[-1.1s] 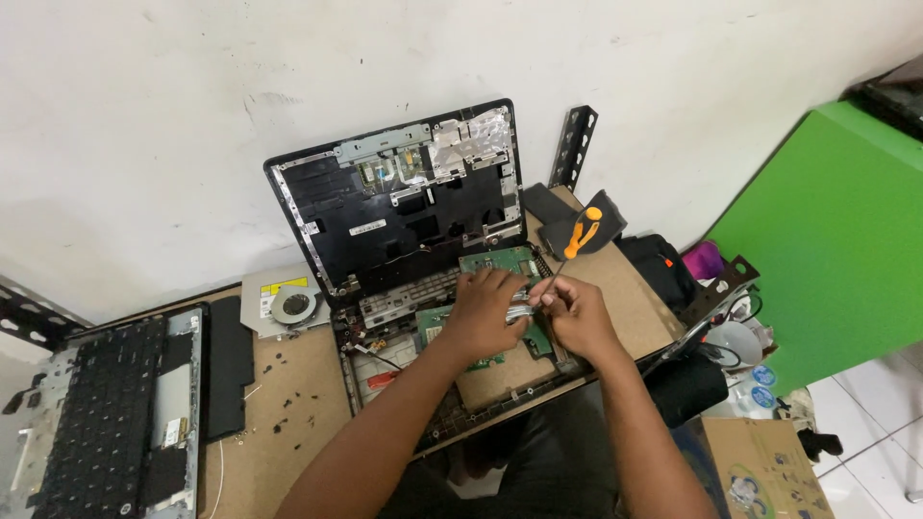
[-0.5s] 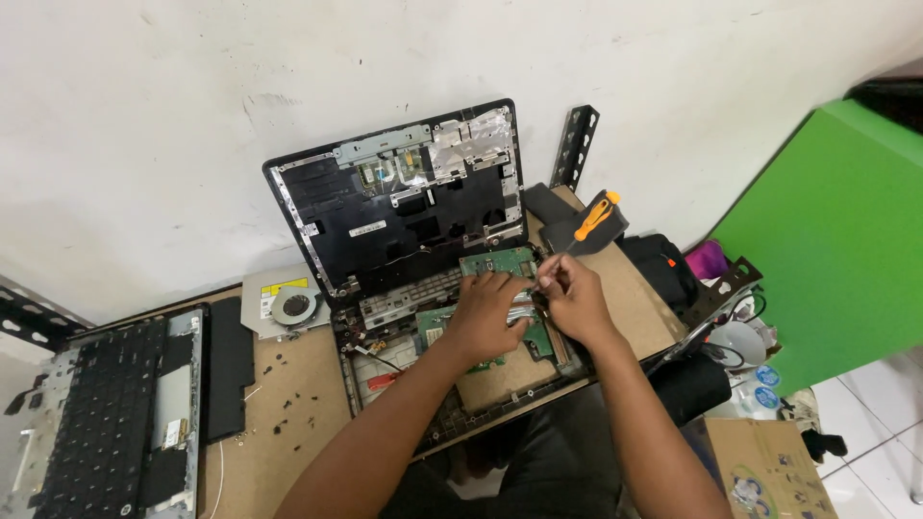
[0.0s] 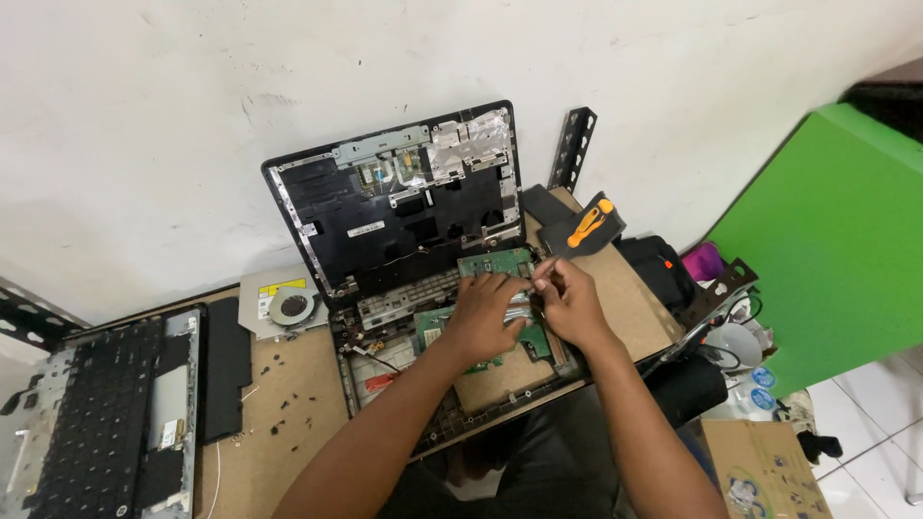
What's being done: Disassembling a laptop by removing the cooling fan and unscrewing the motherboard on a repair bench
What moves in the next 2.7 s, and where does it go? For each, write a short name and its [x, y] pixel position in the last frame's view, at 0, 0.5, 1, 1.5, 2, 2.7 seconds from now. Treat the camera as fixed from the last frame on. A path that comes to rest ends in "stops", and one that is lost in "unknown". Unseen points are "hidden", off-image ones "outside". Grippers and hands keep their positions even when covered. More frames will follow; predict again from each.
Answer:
orange-handled screwdriver: [577, 238] [544, 236] [551, 249] [534, 243] [550, 240] [565, 237]

